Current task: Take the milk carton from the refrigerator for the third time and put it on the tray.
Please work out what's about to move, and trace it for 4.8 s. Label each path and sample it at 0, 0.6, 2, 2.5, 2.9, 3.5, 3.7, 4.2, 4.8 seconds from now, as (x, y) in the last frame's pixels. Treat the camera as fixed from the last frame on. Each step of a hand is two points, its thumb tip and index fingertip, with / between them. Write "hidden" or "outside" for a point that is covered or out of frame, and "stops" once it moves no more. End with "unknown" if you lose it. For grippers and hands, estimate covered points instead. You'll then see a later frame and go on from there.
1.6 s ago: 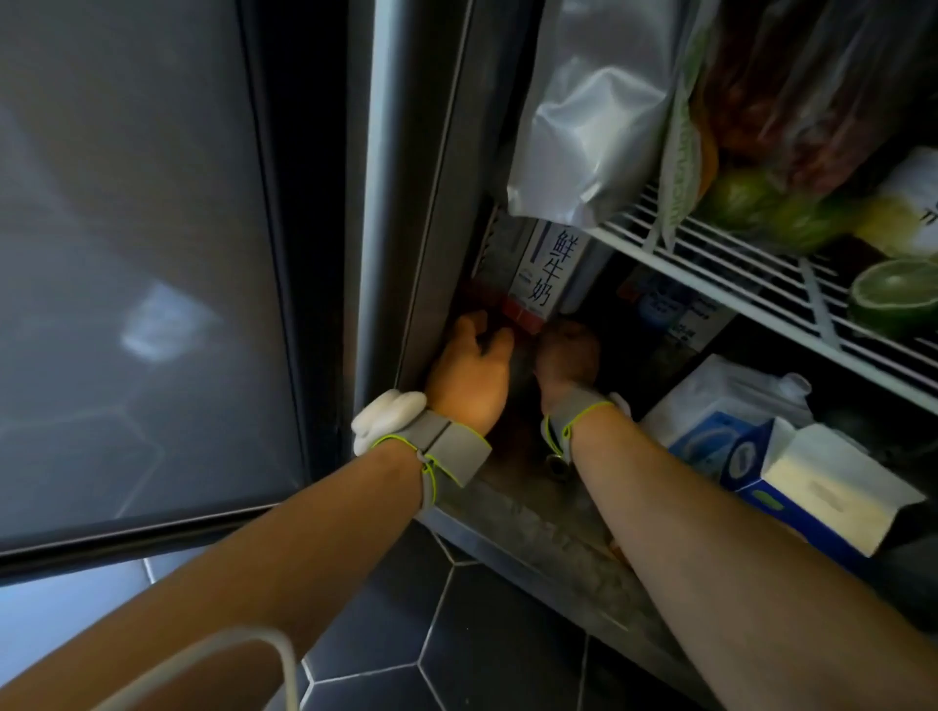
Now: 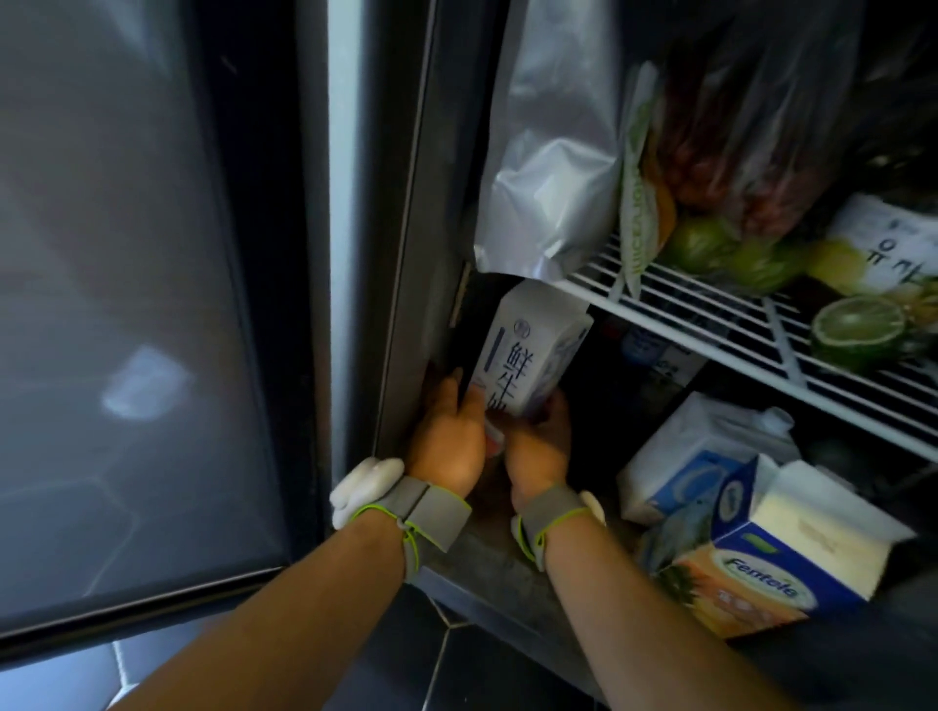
white milk carton with red base: (525, 356) (516, 409) hidden hidden hidden hidden hidden hidden outside
left hand: (474, 382)/(462, 364) (501, 410)/(479, 410) unknown
right hand: (483, 415)/(525, 379) (469, 500)/(508, 433) unknown

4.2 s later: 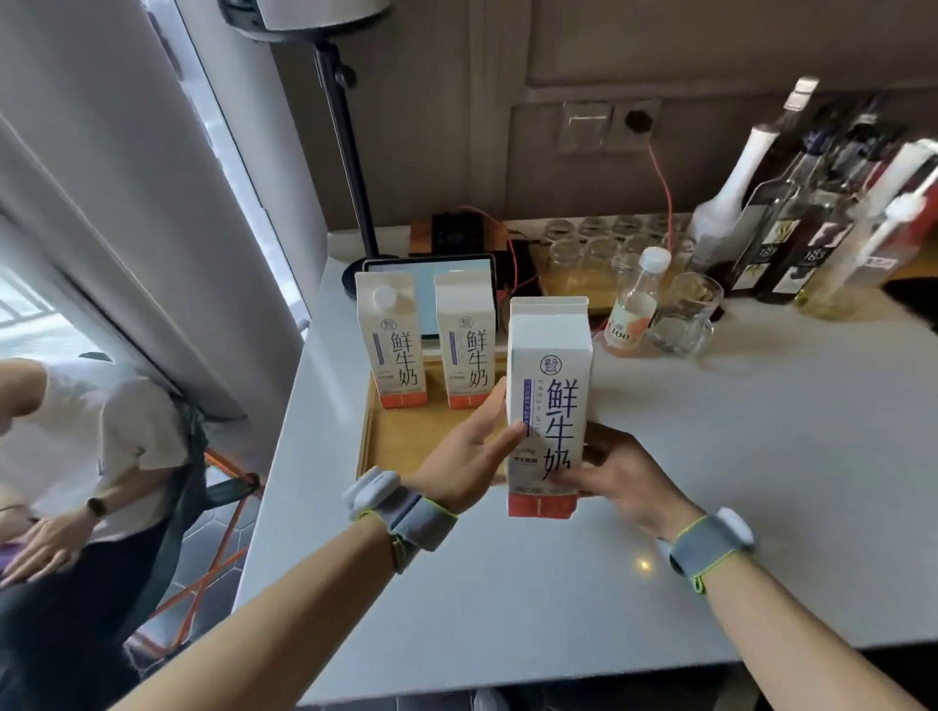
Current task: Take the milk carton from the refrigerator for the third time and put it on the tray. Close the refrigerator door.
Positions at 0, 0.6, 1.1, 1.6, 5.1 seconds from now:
white milk carton with red base: (548, 408) (542, 335) (543, 343) (540, 343) hidden
left hand: (528, 415)/(528, 373) (536, 339)/(527, 322) (530, 344)/(515, 317) (531, 363)/(530, 356) outside
right hand: (550, 479)/(544, 431) (546, 380)/(538, 337) (543, 392)/(540, 352) (547, 387)/(553, 344) outside

